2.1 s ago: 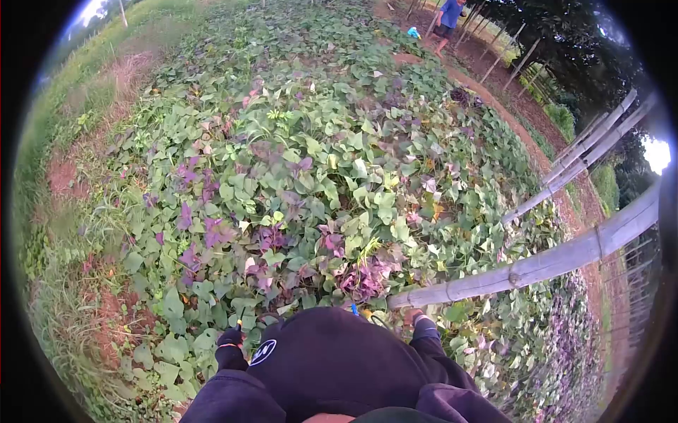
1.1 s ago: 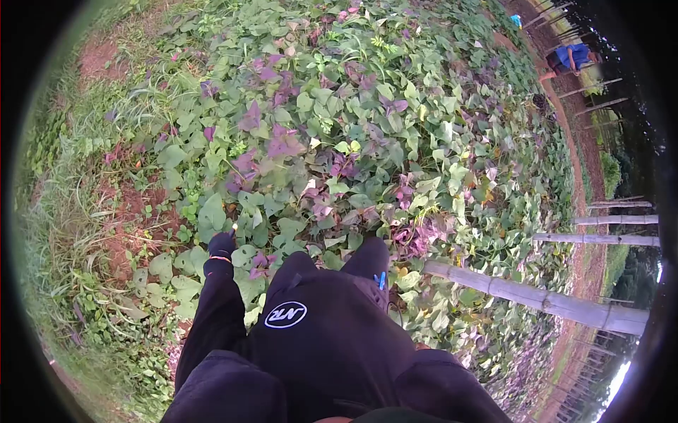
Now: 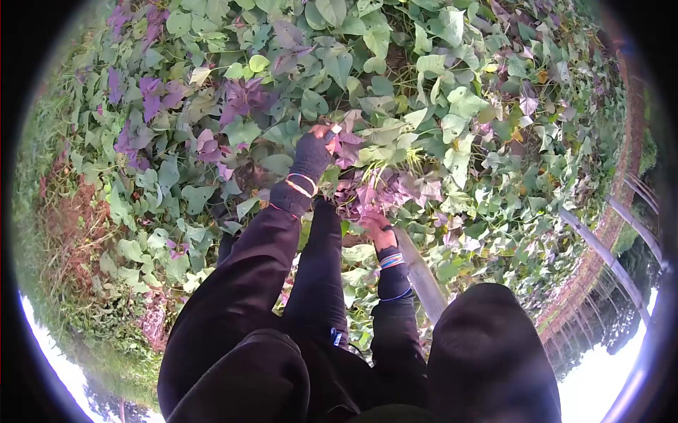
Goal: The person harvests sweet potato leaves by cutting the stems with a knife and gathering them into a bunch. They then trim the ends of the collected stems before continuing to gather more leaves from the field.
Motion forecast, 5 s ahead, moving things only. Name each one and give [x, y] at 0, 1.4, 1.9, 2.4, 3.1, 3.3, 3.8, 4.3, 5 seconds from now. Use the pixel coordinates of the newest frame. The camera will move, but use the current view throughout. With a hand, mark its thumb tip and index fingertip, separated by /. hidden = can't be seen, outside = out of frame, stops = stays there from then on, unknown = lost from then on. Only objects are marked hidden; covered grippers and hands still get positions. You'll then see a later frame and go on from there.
small knife with yellow-banded handle: [336, 130] [374, 207] [343, 142] [371, 133] [339, 113] [278, 117] [282, 119] [245, 184] hidden
small bunch of purple sweet potato leaves: hidden [350, 153] [399, 170] [382, 136] [349, 185] [336, 204] [323, 135] [294, 174] [271, 176]
left hand: [329, 142]/[333, 131] [364, 213]/[372, 201] [352, 159]/[351, 153] [360, 145]/[358, 131] [339, 118]/[342, 122] [293, 131]/[290, 120] [286, 128]/[279, 114] [256, 190]/[252, 174] [218, 109]/[218, 103]
right hand: [370, 219]/[367, 213] [394, 197]/[395, 189] [403, 177]/[395, 180] [379, 145]/[376, 144] [351, 190]/[347, 179] [335, 199]/[333, 194] [323, 148]/[316, 148] [293, 167]/[284, 181] [268, 188]/[271, 195]

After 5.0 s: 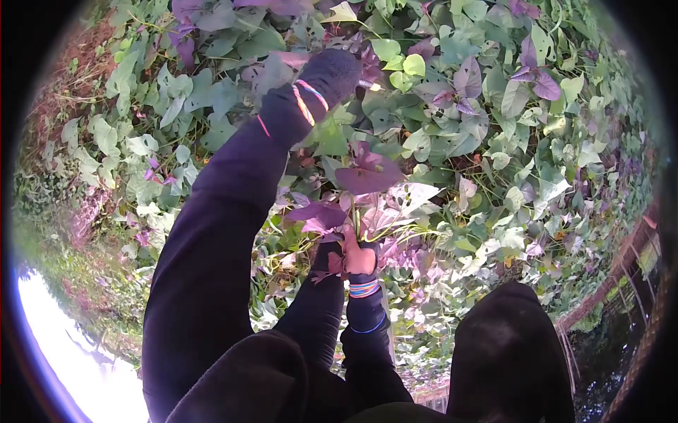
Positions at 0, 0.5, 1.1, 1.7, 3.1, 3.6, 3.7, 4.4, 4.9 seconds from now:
small knife with yellow-banded handle: hidden hidden [298, 177] [326, 195] [390, 69] [341, 164] [351, 163] [348, 153] [346, 148]
small bunch of purple sweet potato leaves: [358, 211] [360, 270] [380, 277] [352, 260] [349, 272] [384, 148] [385, 133] [372, 133] [386, 201]
left hand: [348, 77]/[352, 70] [273, 173]/[274, 165] [286, 188]/[293, 173] [337, 215]/[335, 213] [374, 77]/[377, 62] [339, 168]/[349, 140] [343, 171]/[355, 141] [294, 68]/[291, 61] [363, 135]/[364, 132]
right hand: [349, 224]/[343, 230] [345, 301]/[347, 285] [375, 283]/[375, 272] [362, 260]/[355, 247] [340, 288]/[330, 291] [391, 151]/[372, 155] [389, 129]/[368, 136] [364, 129]/[360, 132] [391, 201]/[388, 198]

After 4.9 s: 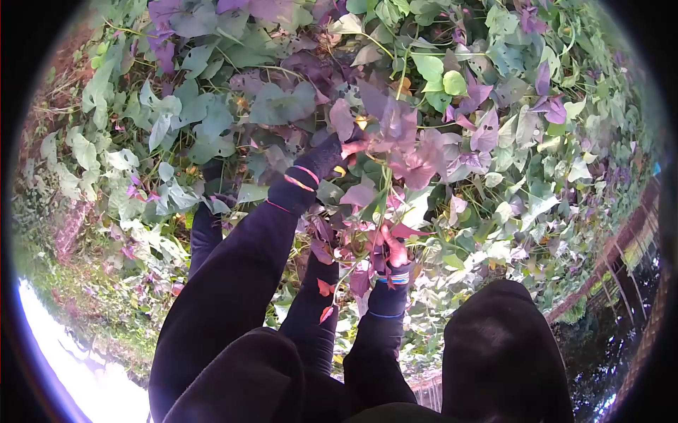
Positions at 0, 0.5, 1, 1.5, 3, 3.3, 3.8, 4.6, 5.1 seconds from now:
small knife with yellow-banded handle: [339, 170] [298, 194] [254, 223] [166, 202] [427, 297] [419, 175] [374, 215] [428, 101] [483, 274]
small bunch of purple sweet potato leaves: [379, 227] [336, 277] [263, 301] [237, 282] [420, 271] [398, 284] [383, 285] [366, 297] [477, 243]
left hand: [358, 158]/[358, 153] [341, 205]/[346, 198] [262, 247]/[263, 244] [174, 216]/[160, 198] [414, 292]/[437, 280] [410, 172]/[415, 162] [381, 237]/[381, 220] [433, 120]/[430, 117] [470, 268]/[480, 259]
right hand: [385, 228]/[381, 224] [346, 263]/[329, 257] [263, 312]/[251, 312] [244, 284]/[239, 282] [423, 272]/[427, 257] [403, 290]/[401, 279] [368, 289]/[361, 276] [358, 304]/[347, 305] [485, 241]/[476, 234]

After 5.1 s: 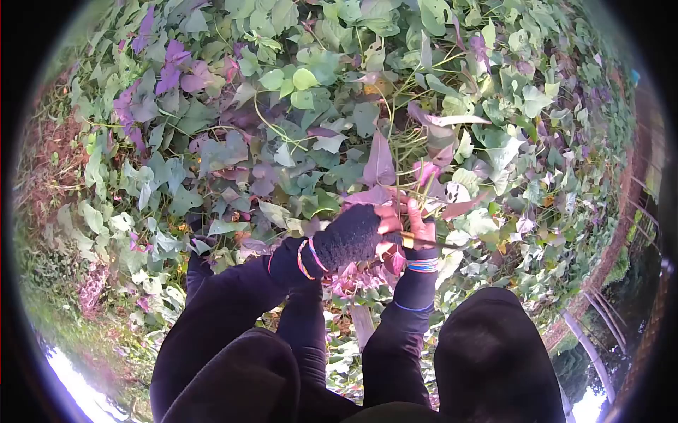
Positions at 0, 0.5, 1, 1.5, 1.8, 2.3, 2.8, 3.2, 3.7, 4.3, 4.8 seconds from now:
small knife with yellow-banded handle: [408, 240] [397, 165] [344, 221] [258, 247] [183, 92] [144, 127] [119, 116] [106, 135] [86, 169] hidden hidden
small bunch of purple sweet potato leaves: [400, 211] [393, 249] [365, 295] [268, 204] [245, 217] [223, 186] [180, 170] [162, 197] [140, 245] hidden hidden
left hand: [388, 237]/[395, 224] [381, 156]/[376, 152] [347, 236]/[344, 232] [237, 243]/[252, 224] [187, 106]/[181, 92] [149, 122]/[149, 113] [114, 134]/[114, 124] [118, 177]/[117, 177] [96, 188]/[107, 181] unknown
right hand: [409, 205]/[397, 202] [404, 254]/[402, 248] [356, 315]/[353, 306] [291, 219]/[288, 200] [226, 244]/[227, 243] [199, 195]/[197, 206] [155, 184]/[162, 189] [148, 228]/[156, 220] [130, 282]/[135, 265] unknown

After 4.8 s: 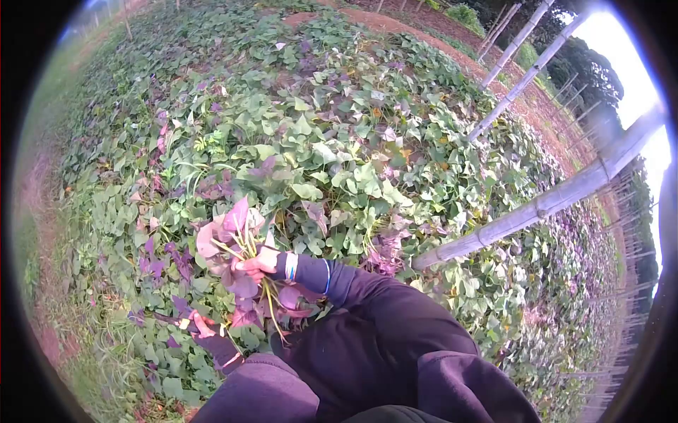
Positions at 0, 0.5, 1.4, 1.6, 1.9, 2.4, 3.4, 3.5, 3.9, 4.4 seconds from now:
small knife with yellow-banded handle: [183, 323] [250, 278] [227, 293] [218, 257] [204, 219] [216, 242] [242, 230] [249, 208] [285, 178] [280, 202]
small bunch of purple sweet potato leaves: [244, 259] [285, 256] [313, 214] [300, 220] [278, 226] [249, 234] [293, 220] [300, 215] [305, 209] [317, 224]
left hand: [199, 313]/[197, 312] [254, 286]/[246, 271] [234, 300]/[229, 298] [221, 263]/[217, 261] [203, 228]/[200, 224] [215, 248]/[212, 244] [242, 234]/[241, 232] [249, 213]/[247, 209] [281, 186]/[281, 183] [280, 207]/[278, 205]
right hand: [241, 267]/[239, 268] [257, 302]/[253, 295] [313, 222]/[312, 227] [299, 227]/[301, 231] [276, 240]/[276, 240] [246, 241]/[246, 244] [280, 228]/[293, 229] [288, 222]/[300, 223] [303, 201]/[303, 204] [315, 219]/[314, 219]

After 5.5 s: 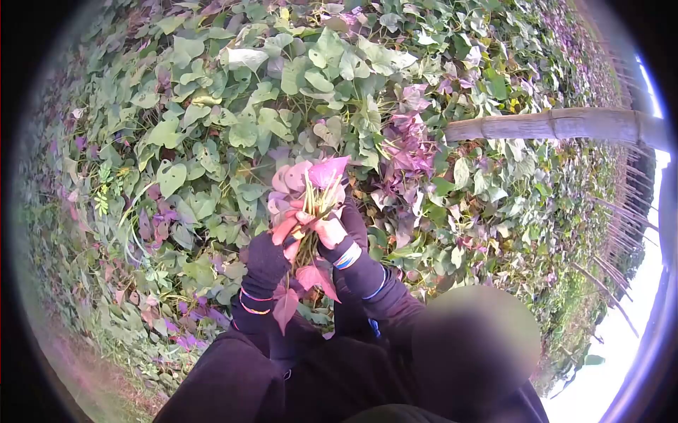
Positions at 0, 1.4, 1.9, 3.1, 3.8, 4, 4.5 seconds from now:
small bunch of purple sweet potato leaves: [310, 211] [411, 143] [439, 157] [405, 126] [560, 33] hidden [523, 91]
large bunch of purple sweet potato leaves: [405, 146] [388, 133] [427, 142] hidden hidden hidden hidden
left hand: [292, 233]/[289, 214] [373, 140]/[368, 133] [425, 185]/[413, 142] [233, 189]/[97, 54] unknown
right hand: [306, 213]/[299, 203] [402, 146]/[405, 140] [402, 168]/[402, 162] [383, 156]/[369, 143] [588, 39]/[578, 31] unknown

